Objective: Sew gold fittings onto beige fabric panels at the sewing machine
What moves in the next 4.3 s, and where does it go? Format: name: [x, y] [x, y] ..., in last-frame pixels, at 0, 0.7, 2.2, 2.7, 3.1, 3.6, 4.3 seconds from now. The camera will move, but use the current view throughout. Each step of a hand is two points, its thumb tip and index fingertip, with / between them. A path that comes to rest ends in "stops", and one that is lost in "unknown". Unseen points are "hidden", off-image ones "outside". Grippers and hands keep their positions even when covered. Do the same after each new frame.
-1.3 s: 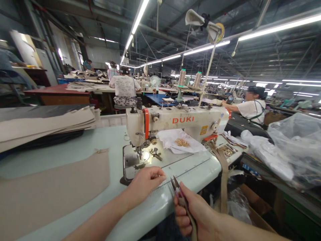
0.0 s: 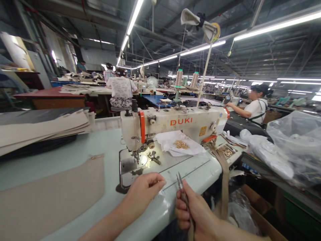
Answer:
thread snips: [182, 189] [218, 151] hidden hidden hidden hidden hidden
left hand: [166, 181]/[163, 189] [148, 183]/[145, 187] [134, 167]/[132, 170] [135, 165]/[137, 168] [132, 166]/[136, 169] stops
right hand: [185, 180]/[180, 195] [216, 146]/[216, 143] [143, 163]/[141, 165] [145, 161]/[144, 164] [144, 162]/[143, 167] [144, 162]/[144, 165] [143, 161]/[143, 163]

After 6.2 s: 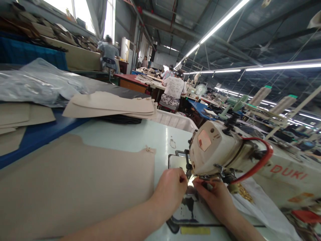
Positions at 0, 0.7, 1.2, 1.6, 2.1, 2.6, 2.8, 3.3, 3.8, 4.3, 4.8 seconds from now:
left hand: [181, 182]/[187, 187] [181, 183]/[186, 188] [181, 184]/[187, 189] [181, 184]/[187, 189] [184, 182]/[187, 188] [185, 181]/[188, 187] [186, 184]/[189, 184] [181, 185]/[184, 180] [183, 188]/[185, 182] [189, 182]/[184, 177] [186, 182]/[184, 178]
right hand: [196, 183]/[193, 184] [196, 183]/[192, 187] [196, 184]/[192, 186] [196, 182]/[193, 185] [194, 180]/[191, 184] [194, 182]/[190, 184] [196, 183]/[191, 183] [204, 203]/[200, 205] [207, 190]/[208, 198] [220, 170]/[216, 173] [222, 165]/[224, 167]

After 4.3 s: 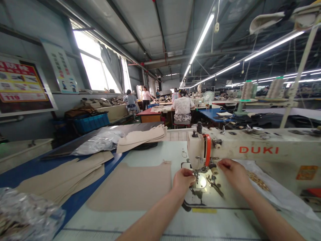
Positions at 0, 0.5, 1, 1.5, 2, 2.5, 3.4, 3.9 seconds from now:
plain beige fabric panel: [134, 187] [134, 187] [133, 185] [135, 186] [138, 210] [143, 221] [154, 217] [148, 217]
left hand: [196, 178]/[192, 175] [195, 179]/[192, 175] [152, 206]/[151, 187] [143, 209]/[153, 203] outside outside [171, 167]/[171, 165] [169, 168]/[172, 170]
right hand: [219, 164]/[218, 168] [218, 160]/[222, 161] unknown

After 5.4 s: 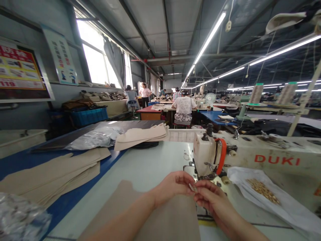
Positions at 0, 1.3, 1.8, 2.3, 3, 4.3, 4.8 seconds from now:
left hand: [193, 196]/[194, 186] [194, 193]/[191, 187] [192, 197]/[190, 190] [191, 198]/[192, 190] [194, 197]/[195, 189] [195, 188]/[193, 194] [193, 193]/[195, 189]
right hand: [196, 187]/[196, 188] [194, 192]/[195, 192] [195, 195]/[195, 195] [190, 201]/[194, 195] [195, 193]/[199, 196] [196, 190]/[197, 190] [199, 191]/[199, 194]

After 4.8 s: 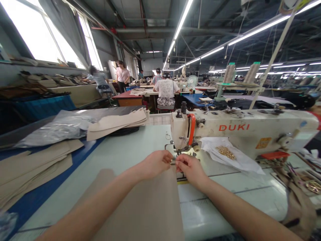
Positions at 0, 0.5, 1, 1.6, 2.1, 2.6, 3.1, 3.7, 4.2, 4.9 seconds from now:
plain beige fabric panel: [131, 208] [122, 217] stops
small fabric tab with gold ring: [174, 161] [174, 170] [172, 172] [172, 171] [171, 173] [169, 173] [171, 174] [167, 175] [168, 173] [167, 178]
left hand: [170, 166]/[172, 162] [167, 183]/[171, 170] [168, 180]/[171, 168] [167, 179]/[172, 170] [168, 178]/[171, 178] [167, 175]/[169, 179] [169, 176]/[169, 178] [164, 176]/[166, 168] [160, 177]/[165, 176] [140, 120]/[133, 116]
right hand: [176, 163]/[176, 165] [175, 171]/[179, 173] [172, 174]/[176, 175] [171, 173]/[176, 173] [172, 175]/[172, 176] [174, 178]/[171, 178] [172, 176]/[171, 177] [171, 177]/[172, 176] [173, 178]/[171, 178] [170, 180]/[173, 179]

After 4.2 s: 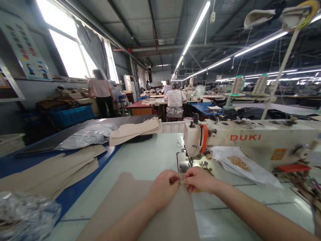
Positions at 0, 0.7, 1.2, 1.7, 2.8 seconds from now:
small fabric tab with gold ring: [182, 179] [182, 184] [182, 186] [182, 184] [184, 187]
beige fabric panel with gold fitting: [134, 129] [133, 129] [134, 128] hidden [113, 226]
left hand: [175, 183]/[179, 183] [155, 128]/[149, 125] [155, 127]/[150, 128] unknown
right hand: [187, 185]/[185, 184] [185, 185]/[187, 186] [184, 188]/[187, 188] [185, 186]/[186, 186] [188, 188]/[189, 190]

